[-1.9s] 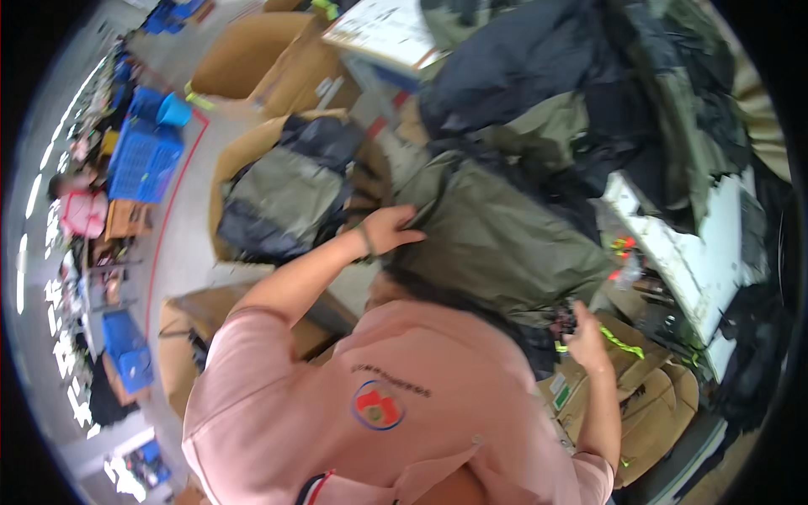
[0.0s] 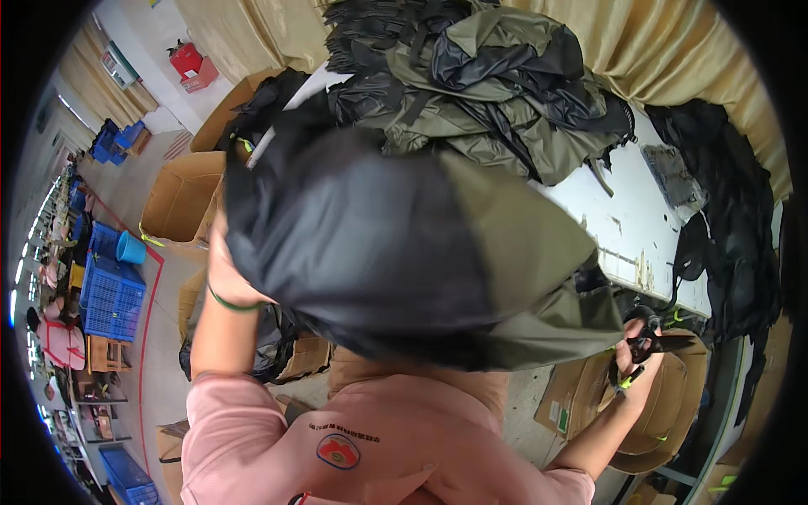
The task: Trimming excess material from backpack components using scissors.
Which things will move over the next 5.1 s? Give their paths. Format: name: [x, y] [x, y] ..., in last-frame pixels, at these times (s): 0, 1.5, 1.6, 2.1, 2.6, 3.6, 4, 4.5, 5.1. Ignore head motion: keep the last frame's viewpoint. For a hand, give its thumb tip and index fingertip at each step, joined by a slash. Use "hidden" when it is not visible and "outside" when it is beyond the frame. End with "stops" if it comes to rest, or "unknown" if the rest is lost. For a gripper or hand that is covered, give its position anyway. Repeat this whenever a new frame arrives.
black scissors with neon yellow wrap: [641, 338] [524, 335] [523, 336] [545, 318] [494, 314] [562, 273] [448, 351] [458, 348] [502, 393]
olive and black backpack shell: [410, 252] [434, 323] [440, 322] [439, 326] [427, 323] [428, 287] [423, 281] [424, 280] [427, 291]
left hand: [275, 263]/[272, 173] [476, 292]/[480, 281] [467, 286]/[469, 273] [400, 278]/[398, 267] [428, 294]/[430, 278] [442, 213]/[437, 199] [431, 337]/[444, 328] [431, 350]/[450, 334] [450, 352]/[452, 350]
right hand: [620, 339]/[634, 335] [510, 350]/[517, 336] [513, 351]/[517, 338] [528, 328]/[536, 323] [480, 324]/[492, 312] [553, 288]/[560, 280] [458, 366]/[462, 349] [471, 363]/[475, 348] [494, 409]/[498, 395]

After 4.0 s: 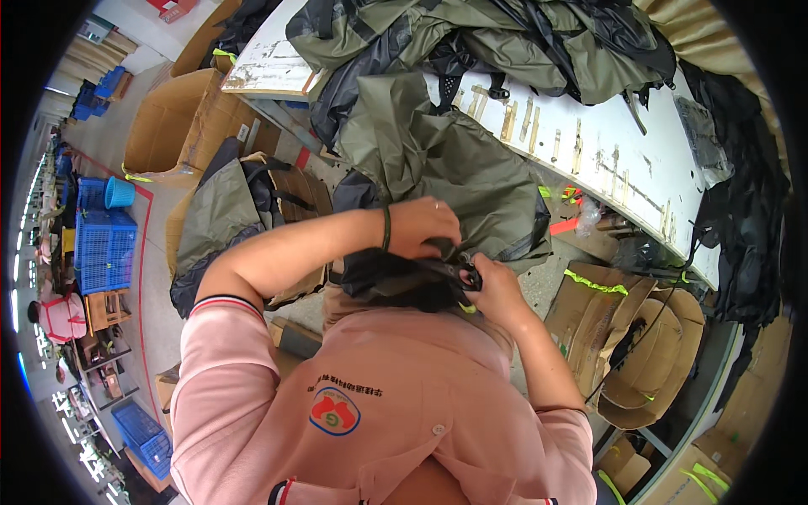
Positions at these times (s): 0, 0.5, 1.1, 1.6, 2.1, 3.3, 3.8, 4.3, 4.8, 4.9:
black scissors with neon yellow wrap: [460, 273] [470, 270] [514, 326] [558, 299] [542, 309] [537, 289] [534, 301] [540, 290] [527, 236] [520, 231]
olive and black backpack shell: [439, 189] [438, 194] [448, 207] [486, 212] [469, 209] [447, 204] [428, 218] [420, 209] [211, 227] [211, 227]
left hand: [442, 257]/[457, 247] [439, 270]/[461, 253] [460, 274]/[463, 272] [471, 284]/[489, 268] [479, 284]/[486, 274] [496, 294]/[506, 285] [368, 207]/[381, 193] [296, 191]/[294, 188] [191, 233]/[188, 234] [243, 125]/[242, 120]
right hand: [469, 291]/[475, 273] [483, 289]/[489, 271] [504, 343]/[510, 328] [541, 313]/[554, 304] [531, 320]/[556, 312] [512, 299]/[527, 289] [519, 315]/[528, 304] [520, 304]/[532, 293] [506, 246]/[522, 237] [502, 247]/[514, 235]

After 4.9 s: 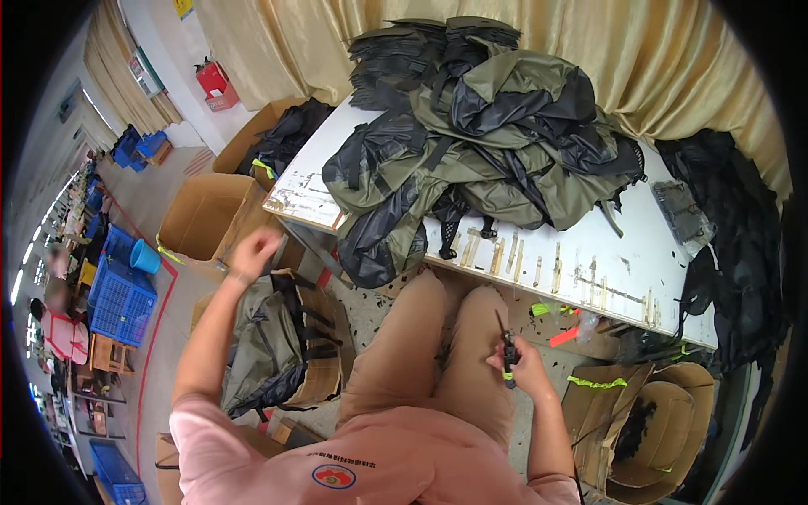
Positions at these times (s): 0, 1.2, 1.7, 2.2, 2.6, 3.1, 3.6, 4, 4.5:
black scissors with neon yellow wrap: [508, 348] [605, 339] [521, 337] [588, 309] [534, 328] [530, 328] [553, 337] [548, 333] [452, 325]
olive and black backpack shell: [520, 96] [438, 369] [441, 375] [434, 364] [431, 363] [426, 361] [436, 368] [436, 368] [418, 374]
left hand: [277, 248]/[276, 243] [312, 372]/[303, 366] [432, 330]/[434, 306] [364, 273]/[356, 274] [394, 311]/[401, 292] [389, 319]/[386, 307] [374, 331]/[381, 316] [377, 325]/[380, 308] [397, 333]/[405, 317]
right hand: [492, 363]/[503, 352] [586, 338]/[596, 332] [510, 349]/[518, 337] [576, 323]/[581, 320] [530, 342]/[526, 323] [527, 341]/[526, 332] [540, 350]/[543, 340] [532, 349]/[545, 337] [459, 351]/[480, 322]

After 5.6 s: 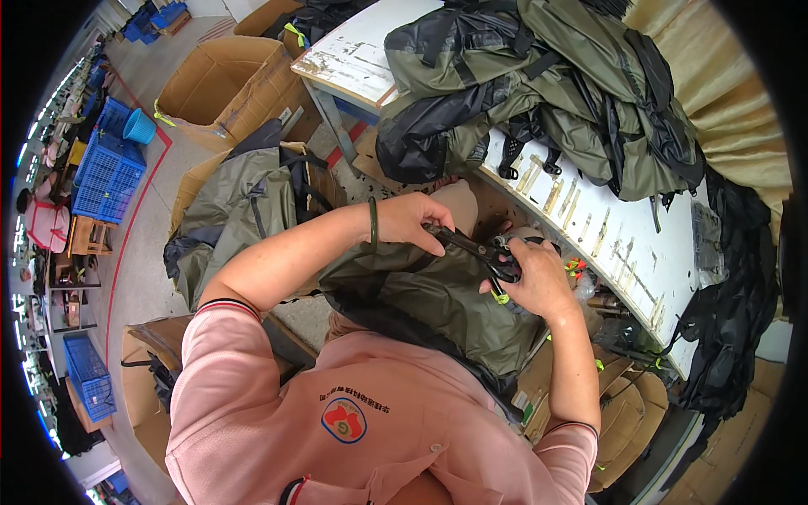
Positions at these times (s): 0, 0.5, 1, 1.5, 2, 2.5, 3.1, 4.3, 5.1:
black scissors with neon yellow wrap: [490, 255] [492, 258] [491, 261] [570, 293] [551, 322] [542, 344] [548, 360] [549, 359] [529, 355]
olive and black backpack shell: [439, 303] [439, 303] [438, 304] [444, 279] [460, 281] [455, 271] [462, 273] [453, 274] [440, 288]
left hand: [439, 258]/[449, 244] [440, 264]/[451, 248] [440, 266]/[452, 252] [409, 203]/[420, 192] [416, 208]/[431, 196] [493, 343]/[501, 337] [503, 340]/[505, 340] [497, 342]/[499, 343] [363, 323]/[374, 301]
right hand: [485, 287]/[516, 265] [491, 292]/[521, 270] [492, 295]/[519, 277] [551, 301]/[564, 299] [540, 333]/[544, 322] [524, 352]/[536, 343] [540, 381]/[566, 367] [536, 373]/[560, 365] [519, 367]/[527, 361]

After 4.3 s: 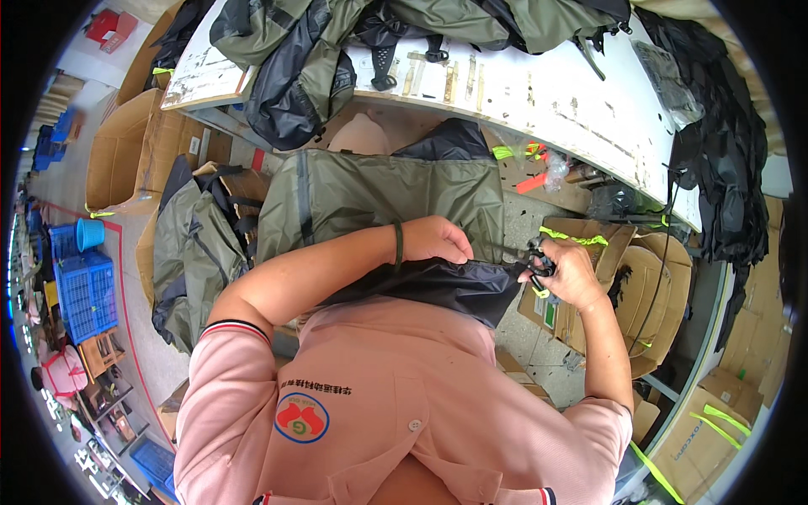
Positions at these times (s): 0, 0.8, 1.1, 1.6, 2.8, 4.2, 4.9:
black scissors with neon yellow wrap: [532, 259] [508, 262] [510, 262] [511, 265] [466, 230] [414, 250] [425, 228]
olive and black backpack shell: [385, 212] [369, 236] [369, 233] [367, 231] [344, 244] [336, 234] [324, 233]
left hand: [463, 263]/[469, 262] [324, 301]/[321, 275] [321, 299]/[319, 289] [321, 296]/[323, 292] [332, 276]/[335, 256] [340, 271]/[344, 251] [285, 263]/[287, 243]
right hand: [524, 280]/[547, 261] [504, 278]/[509, 270] [510, 278]/[513, 271] [509, 277]/[511, 268] [452, 254]/[472, 219] [412, 277]/[432, 235] [421, 256]/[440, 222]

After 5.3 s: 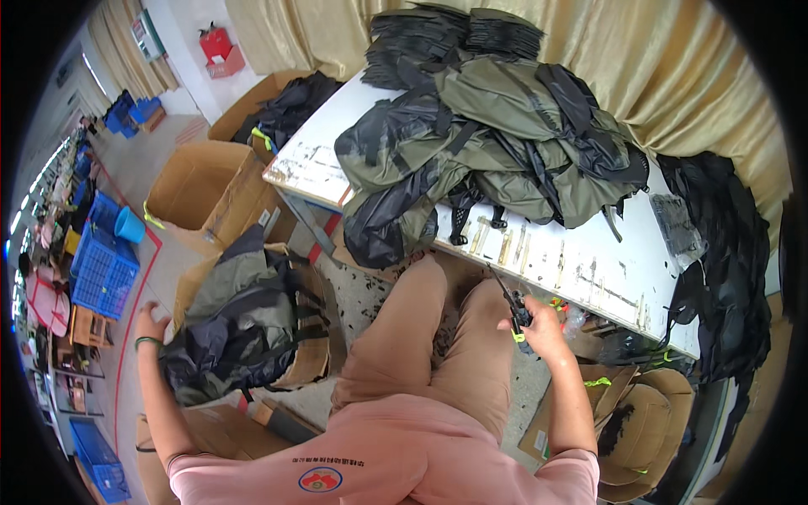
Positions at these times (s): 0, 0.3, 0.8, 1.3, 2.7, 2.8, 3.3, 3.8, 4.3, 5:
black scissors with neon yellow wrap: [516, 308] [497, 316] [555, 342] [612, 356] [556, 365] [531, 364] [571, 358] [499, 332] [432, 320] [440, 322]
olive and black backpack shell: [518, 104] [518, 104] [528, 109] [450, 319] [432, 353] [431, 352] [435, 354] [422, 354] [422, 364] [425, 367]
left hand: [171, 315]/[161, 305] [413, 173]/[416, 152] [531, 144]/[529, 135] [355, 400]/[366, 395] [377, 332]/[379, 325] [375, 333]/[376, 325] [366, 338]/[362, 326] [375, 342]/[367, 329] [386, 336]/[382, 324] [389, 332]/[381, 321]
right hand: [499, 328]/[523, 320] [479, 327]/[500, 322] [541, 348]/[552, 340] [602, 340]/[609, 336] [538, 371]/[544, 362] [522, 372]/[526, 360] [555, 364]/[561, 360] [483, 347]/[503, 332] [439, 345]/[456, 319] [444, 338]/[458, 320]

